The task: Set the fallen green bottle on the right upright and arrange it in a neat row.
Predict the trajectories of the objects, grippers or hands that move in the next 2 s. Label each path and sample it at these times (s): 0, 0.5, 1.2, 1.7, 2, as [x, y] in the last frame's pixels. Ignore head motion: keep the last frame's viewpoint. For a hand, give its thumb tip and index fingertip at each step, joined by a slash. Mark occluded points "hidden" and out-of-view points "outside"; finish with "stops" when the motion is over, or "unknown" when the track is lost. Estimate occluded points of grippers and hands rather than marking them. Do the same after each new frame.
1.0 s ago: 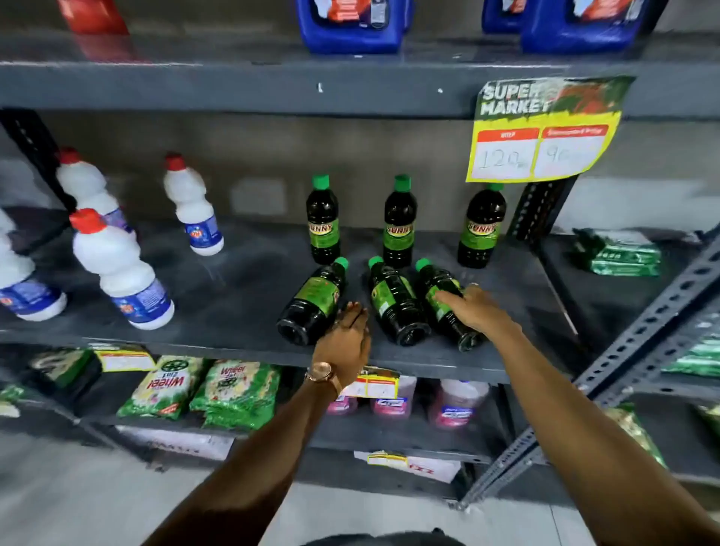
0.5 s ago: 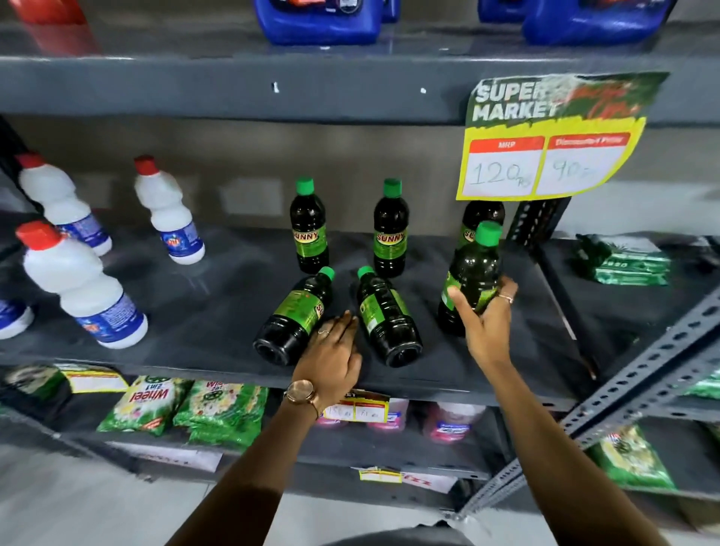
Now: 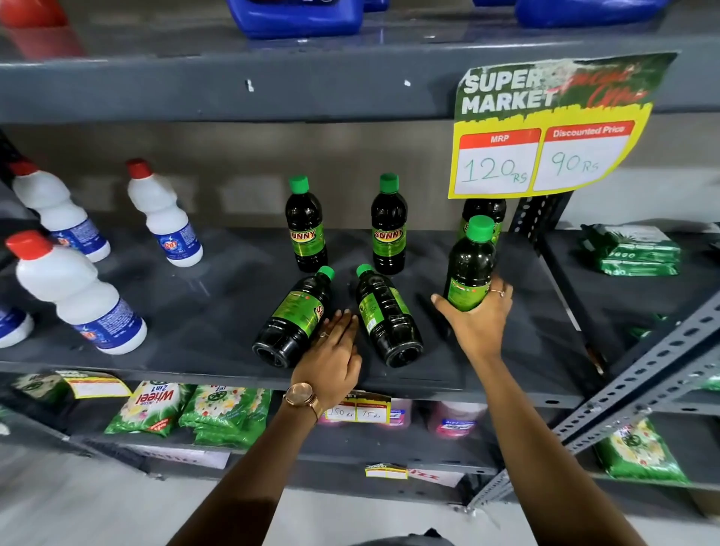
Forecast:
dark bottle with green cap and label: [469, 277] [467, 275] [504, 318] [516, 339] [511, 336]
left hand: [356, 349]/[353, 313] [355, 348]/[353, 313] [354, 349]/[351, 317] [363, 363]/[360, 328] [294, 329]/[296, 294]
right hand: [435, 301]/[478, 277] [435, 308]/[476, 282] [467, 352]/[514, 326] [471, 375]/[542, 344] [397, 404]/[418, 383]

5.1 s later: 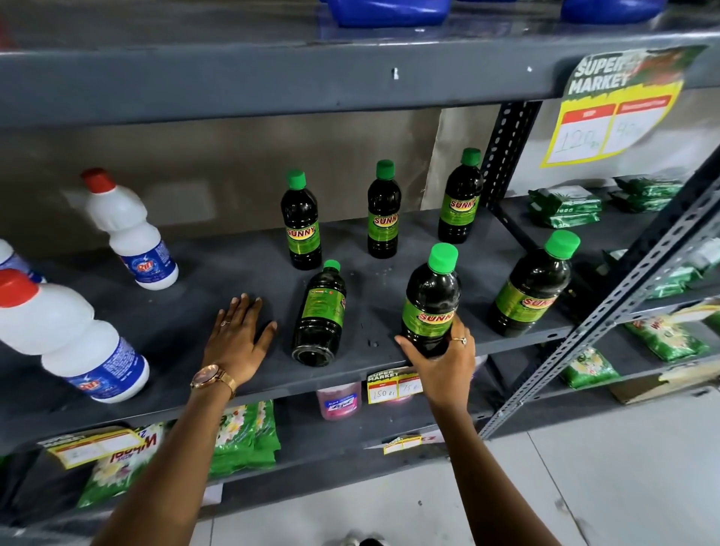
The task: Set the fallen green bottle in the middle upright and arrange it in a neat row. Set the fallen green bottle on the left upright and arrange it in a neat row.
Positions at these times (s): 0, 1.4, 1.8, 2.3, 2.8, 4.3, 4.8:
dark bottle with green cap and label: [321, 314] [329, 272] [320, 272] [319, 273] [325, 319] [318, 321] [318, 321]
left hand: [270, 322]/[256, 297] [268, 322]/[253, 297] [265, 324]/[254, 298] [265, 323]/[254, 298] [264, 324]/[255, 301] [455, 344]/[395, 305] [456, 346]/[396, 309]
right hand: [399, 340]/[445, 314] [299, 298]/[341, 269] [288, 307]/[336, 273] [301, 315]/[330, 283] [309, 373]/[334, 329] [494, 339]/[531, 297] [497, 338]/[532, 298]

